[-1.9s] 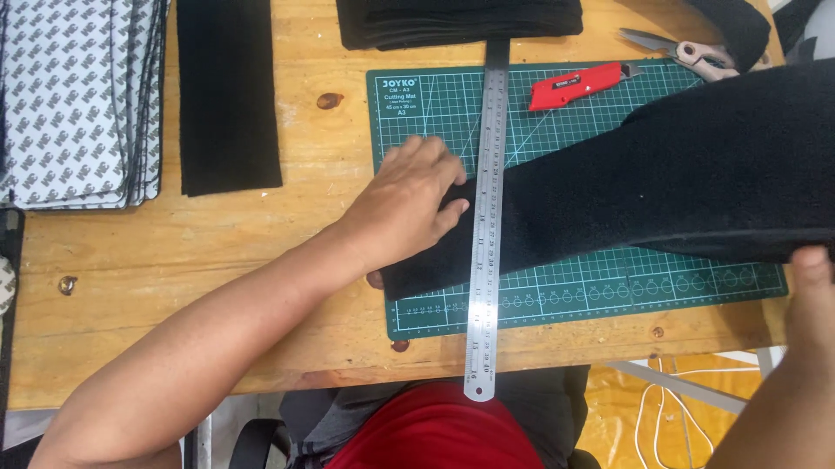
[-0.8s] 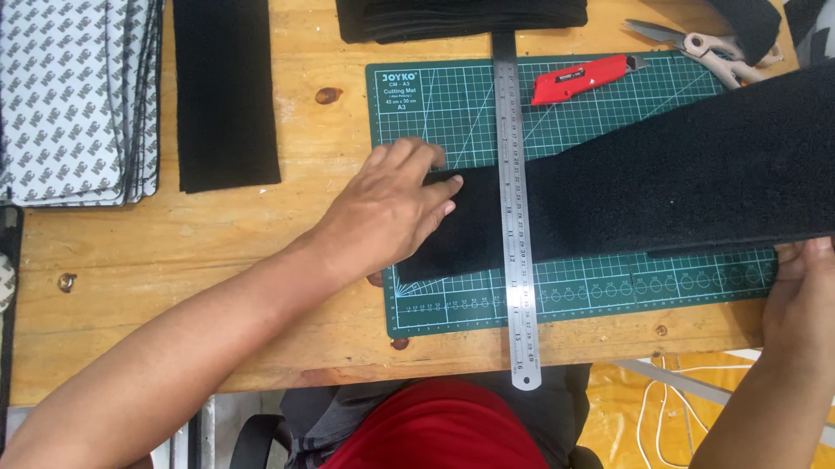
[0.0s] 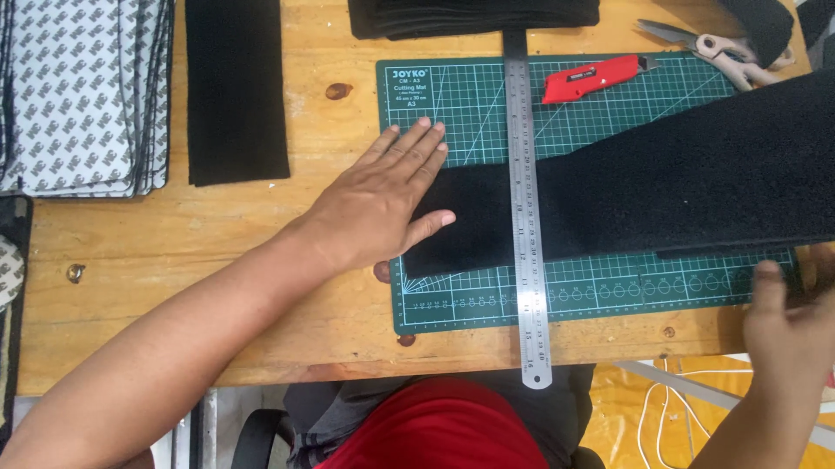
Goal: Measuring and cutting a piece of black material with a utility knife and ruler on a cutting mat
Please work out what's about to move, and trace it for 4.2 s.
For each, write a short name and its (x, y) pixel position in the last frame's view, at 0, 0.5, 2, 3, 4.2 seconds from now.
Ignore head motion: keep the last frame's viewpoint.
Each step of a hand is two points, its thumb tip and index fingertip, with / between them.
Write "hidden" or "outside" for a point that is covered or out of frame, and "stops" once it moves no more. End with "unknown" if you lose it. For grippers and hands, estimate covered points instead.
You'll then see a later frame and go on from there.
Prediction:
long black fabric strip: (633, 191) (632, 188) (596, 171) (608, 174) (629, 163)
green cutting mat: (574, 182) (571, 183) (528, 165) stops
left hand: (451, 221)/(447, 145) (443, 221)/(439, 145) (408, 201)/(410, 137) (421, 242)/(432, 177) (406, 229)/(411, 177)
right hand: (770, 264)/(811, 246) (735, 270)/(774, 249) (713, 253)/(819, 237) (804, 266)/(819, 254) (634, 239)/outside

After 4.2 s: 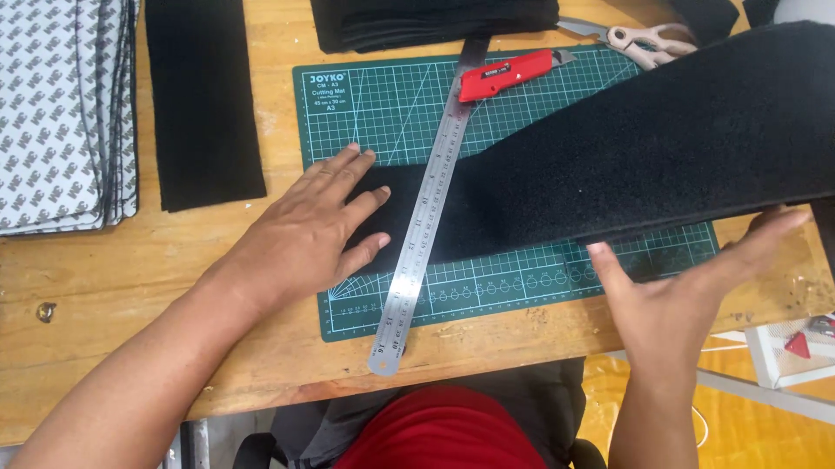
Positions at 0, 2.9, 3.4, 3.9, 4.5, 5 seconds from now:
long black fabric strip: (587, 169) (586, 178) (586, 188) (578, 185) (580, 194) (562, 202)
left hand: (383, 243)/(385, 192) (384, 240)/(388, 187) (384, 238)/(388, 187) (390, 245)/(392, 189) (388, 248)/(408, 194) (361, 264)/(382, 207)

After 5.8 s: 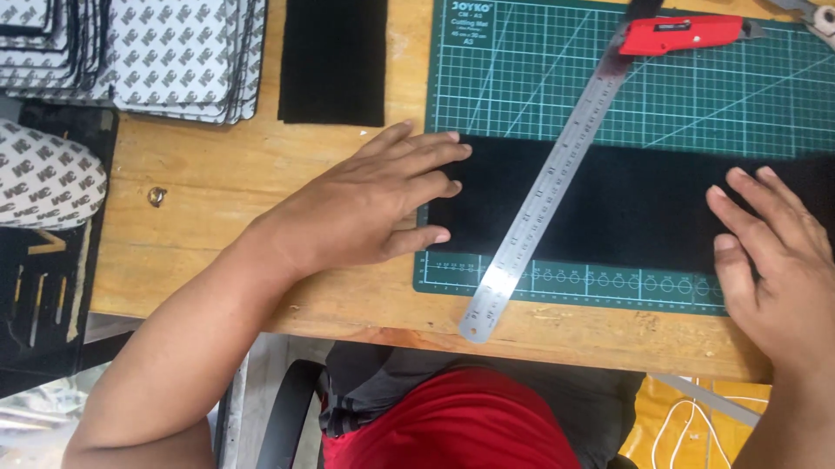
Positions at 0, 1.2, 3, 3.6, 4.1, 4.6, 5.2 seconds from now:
long black fabric strip: (665, 211) (677, 222) (668, 232) (704, 219) (698, 225) (689, 223) (711, 233)
left hand: (442, 242)/(457, 195) (431, 259)/(449, 224) (440, 257)/(461, 213) (441, 258)/(462, 216) (438, 261)/(456, 219) (448, 258)/(456, 218) (447, 270)/(462, 220)
right hand: (726, 238)/(711, 197) (725, 252)/(704, 213) outside unknown

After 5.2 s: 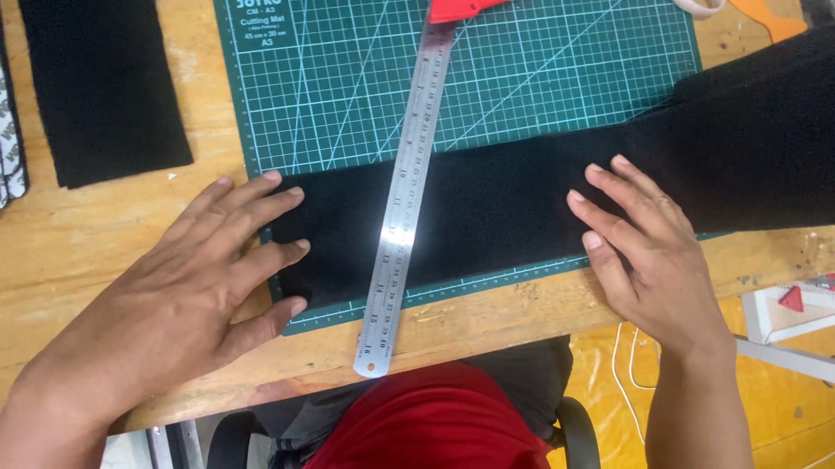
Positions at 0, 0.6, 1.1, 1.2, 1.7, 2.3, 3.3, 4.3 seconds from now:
long black fabric strip: (555, 198) (560, 199) (557, 199) (556, 201) (530, 206) (496, 213) (486, 221) (496, 219)
left hand: (301, 311)/(307, 250) (303, 318)/(315, 281) (291, 324)/(307, 277) (292, 327)/(305, 282) (286, 341)/(290, 294) (264, 351)/(274, 300) (255, 356)/(273, 304) (254, 299)/(295, 252)

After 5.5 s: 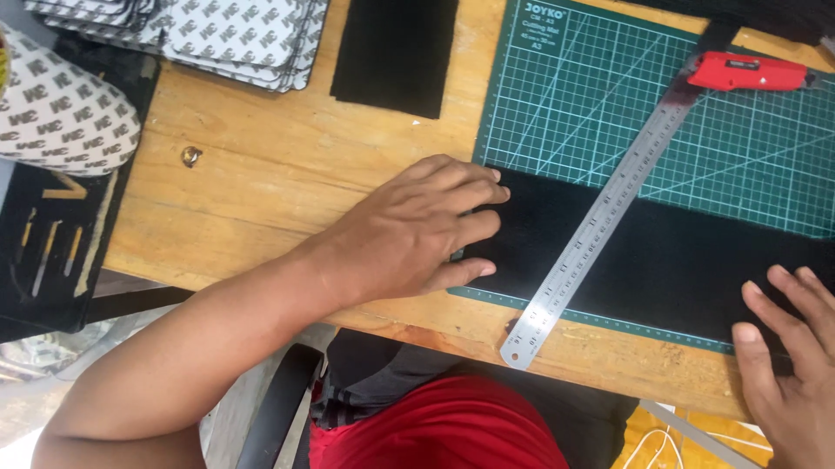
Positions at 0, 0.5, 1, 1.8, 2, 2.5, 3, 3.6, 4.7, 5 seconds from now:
long black fabric strip: (691, 274) (740, 279) (761, 280) (765, 279) (767, 280) (734, 273) (696, 268) stops
left hand: (488, 273)/(486, 235) (489, 277)/(492, 231) (489, 275)/(496, 230) (491, 274)/(498, 230) (495, 273)/(505, 228) (470, 255)/(501, 230) (461, 255)/(490, 229) (469, 257)/(488, 219) (478, 273)/(484, 225) (475, 273)/(487, 220)

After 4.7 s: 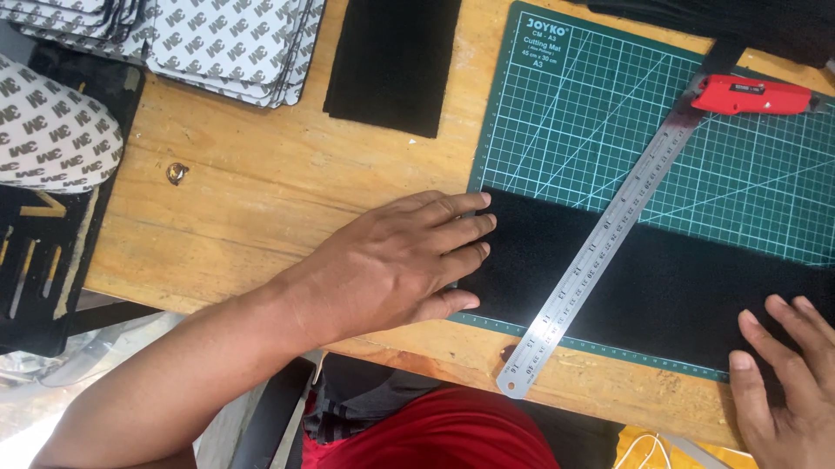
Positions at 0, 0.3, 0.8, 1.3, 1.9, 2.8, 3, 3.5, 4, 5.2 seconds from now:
long black fabric strip: (698, 301) (700, 301) (719, 302) (758, 308) (756, 307) (762, 310) (766, 312) (776, 314) (773, 315) (767, 321)
left hand: (476, 303)/(483, 251) (473, 303)/(486, 246) (478, 305)/(492, 249) (489, 307)/(501, 251) (486, 306)/(497, 250) (489, 305)/(499, 250) (492, 306)/(501, 251) (492, 308)/(501, 252) (496, 304)/(503, 253) (679, 358)/(676, 307)
right hand: (741, 355)/(746, 320) (738, 353)/(745, 319) (742, 349)/(747, 319) (744, 350)/(748, 319) (745, 352)/(749, 318) (748, 355)/(758, 303) (755, 355)/(729, 301) (743, 343)/(738, 300) (685, 331)/(703, 279) (684, 336)/(705, 291)

